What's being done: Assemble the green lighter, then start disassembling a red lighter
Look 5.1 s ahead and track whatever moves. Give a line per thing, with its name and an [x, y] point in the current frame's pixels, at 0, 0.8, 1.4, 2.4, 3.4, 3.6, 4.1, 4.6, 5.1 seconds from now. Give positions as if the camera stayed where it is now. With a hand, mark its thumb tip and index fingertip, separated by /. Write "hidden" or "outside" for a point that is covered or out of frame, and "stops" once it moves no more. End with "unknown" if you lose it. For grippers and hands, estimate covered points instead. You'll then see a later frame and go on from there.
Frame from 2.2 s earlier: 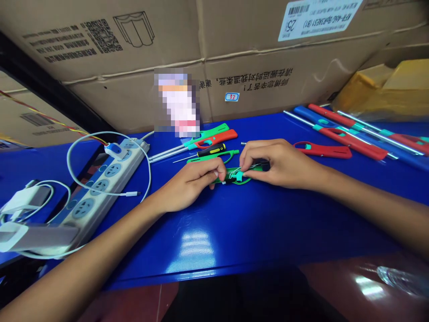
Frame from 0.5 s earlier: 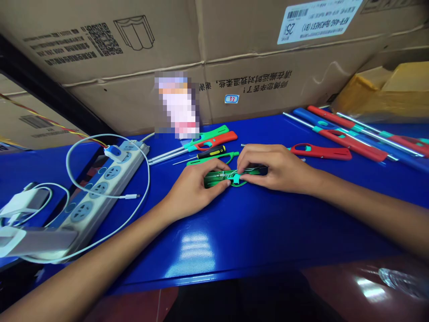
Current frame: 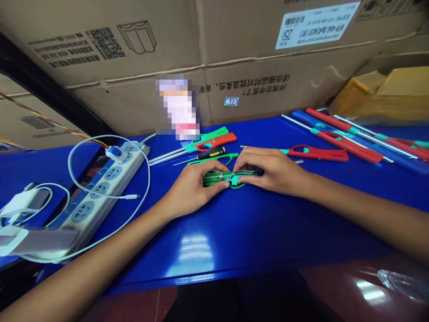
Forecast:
lighter inner assembly with wires and metal tube: [227, 177] [225, 175] [226, 175] [227, 176] [225, 168] stops
small teal lighter trigger: [235, 181] [231, 179] [231, 179] [234, 177] [230, 168] [231, 167] stops
left hand: [230, 183]/[230, 177] [229, 182]/[232, 175] [230, 182]/[231, 175] [227, 181]/[226, 178] [223, 169]/[225, 170] [223, 167]/[224, 170] [222, 170]/[225, 167] [225, 167]/[227, 165] [226, 169]/[228, 164]
right hand: [238, 179]/[239, 176] [236, 179]/[238, 173] [236, 177]/[237, 174] [241, 172]/[233, 178] [236, 172]/[230, 172] [237, 169]/[230, 168] [237, 168]/[233, 167] [236, 165]/[231, 162] [237, 167]/[232, 166]

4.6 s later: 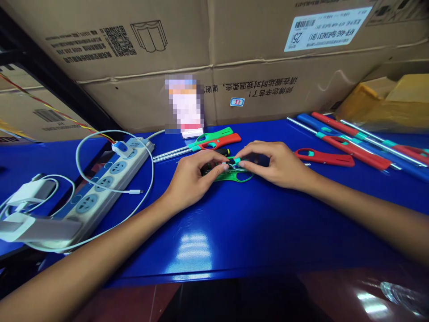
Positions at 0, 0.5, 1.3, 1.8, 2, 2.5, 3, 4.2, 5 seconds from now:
small teal lighter trigger: [237, 162] [238, 165] [239, 170] [238, 169] [237, 168] [237, 170] [237, 173] [242, 171] [242, 171]
left hand: [229, 166]/[230, 164] [229, 168]/[231, 164] [232, 174]/[230, 172] stops
right hand: [240, 165]/[235, 161] [241, 167]/[236, 165] [241, 169]/[240, 169] [243, 170]/[240, 171] [243, 171]/[240, 171] [241, 172]/[240, 170] [241, 175]/[242, 174] [246, 173]/[248, 171] [247, 172]/[248, 172]

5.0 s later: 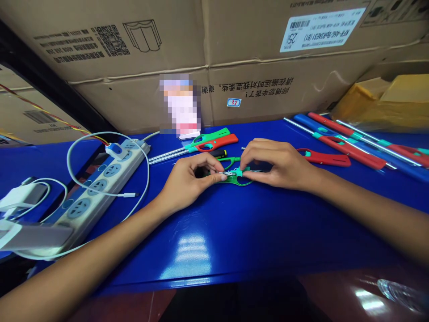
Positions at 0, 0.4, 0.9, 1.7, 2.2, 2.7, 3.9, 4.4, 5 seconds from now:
left hand: [229, 177]/[223, 174] [231, 177]/[224, 174] [230, 179]/[225, 176] [229, 177]/[230, 173] [229, 179]/[231, 175] [229, 181]/[233, 175] [230, 174]/[234, 168] stops
right hand: [244, 174]/[245, 173] [243, 173]/[245, 174] [244, 178]/[244, 179] [241, 176]/[244, 175] [240, 180]/[237, 174] [239, 180]/[240, 179] [237, 178]/[240, 182] [236, 174]/[246, 179] [235, 175]/[237, 181]

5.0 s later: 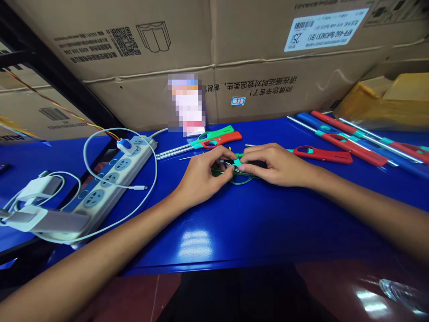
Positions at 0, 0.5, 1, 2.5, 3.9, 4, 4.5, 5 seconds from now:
lighter inner assembly with wires and metal tube: [231, 165] [232, 165] [233, 166] [234, 167] [233, 172] stops
small teal lighter trigger: [237, 163] [240, 163] [240, 164] [240, 167] [240, 170] [240, 170] [241, 175] [240, 175]
left hand: [235, 168]/[237, 162] [236, 168]/[238, 163] [236, 168]/[240, 164] [239, 172]/[238, 165] [236, 175]/[233, 172] [237, 175]/[232, 172] [235, 178]/[235, 176] [235, 177]/[236, 174]
right hand: [239, 169]/[241, 175] [240, 169]/[241, 173] [241, 171]/[241, 175] [238, 173]/[252, 183] [243, 172]/[248, 174] [245, 172]/[247, 175] [246, 174]/[245, 172] [243, 175]/[244, 174]

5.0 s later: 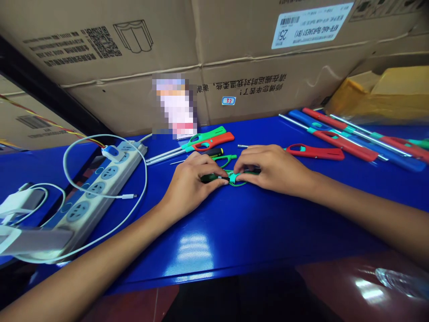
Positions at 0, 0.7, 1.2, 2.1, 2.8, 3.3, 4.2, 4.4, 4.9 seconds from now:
lighter inner assembly with wires and metal tube: [226, 177] [226, 175] [226, 174] [230, 174] [232, 173] [244, 170] [238, 175] [234, 174] [233, 176]
small teal lighter trigger: [233, 178] [232, 177] [232, 176] [240, 175] [244, 173] [254, 152] [256, 157] [248, 163] [242, 167]
left hand: [228, 181]/[228, 177] [221, 177]/[230, 177] [221, 176]/[227, 176] [224, 174]/[227, 173] [222, 169]/[227, 166] [222, 174]/[227, 174] [224, 178]/[227, 179] [224, 177]/[226, 179] [226, 179]/[231, 182]
right hand: [236, 178]/[236, 177] [236, 175]/[233, 174] [236, 175]/[232, 174] [243, 175]/[240, 174] [247, 176]/[243, 175] [255, 152]/[260, 161] [252, 177]/[250, 172] [241, 180]/[239, 172] [236, 179]/[236, 175]

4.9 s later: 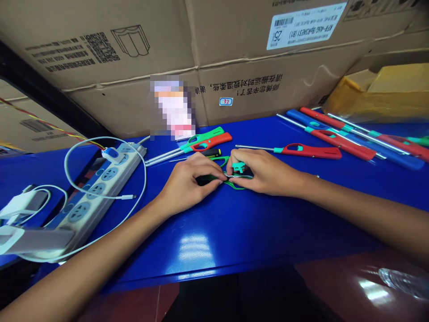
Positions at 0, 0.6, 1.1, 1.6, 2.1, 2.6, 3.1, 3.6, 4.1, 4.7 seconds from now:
green lighter casing half: [231, 183] [229, 182] [231, 181] [227, 172] stops
lighter inner assembly with wires and metal tube: [230, 176] [229, 177] [231, 181] [230, 182] [226, 180] [225, 177] [230, 178] [231, 181] [233, 184] [231, 187]
small teal lighter trigger: [239, 167] [241, 164] [247, 166] [247, 176] [248, 177] [248, 168] [247, 163] [247, 165] [249, 164] [250, 175]
left hand: [223, 179]/[228, 182] [221, 177]/[224, 176] [221, 178]/[224, 177] [220, 182]/[224, 181] [213, 181]/[216, 180] [215, 180]/[220, 176] [224, 183]/[229, 178] [226, 183]/[229, 183] [226, 186]/[230, 187] [226, 188]/[231, 188]
right hand: [233, 179]/[233, 175] [236, 182]/[235, 174] [242, 187]/[243, 180] [243, 189]/[243, 185] [246, 178]/[246, 183] [241, 174]/[243, 177] [236, 176]/[239, 173] [238, 179]/[239, 176] [242, 181]/[241, 180] [243, 184]/[241, 184]

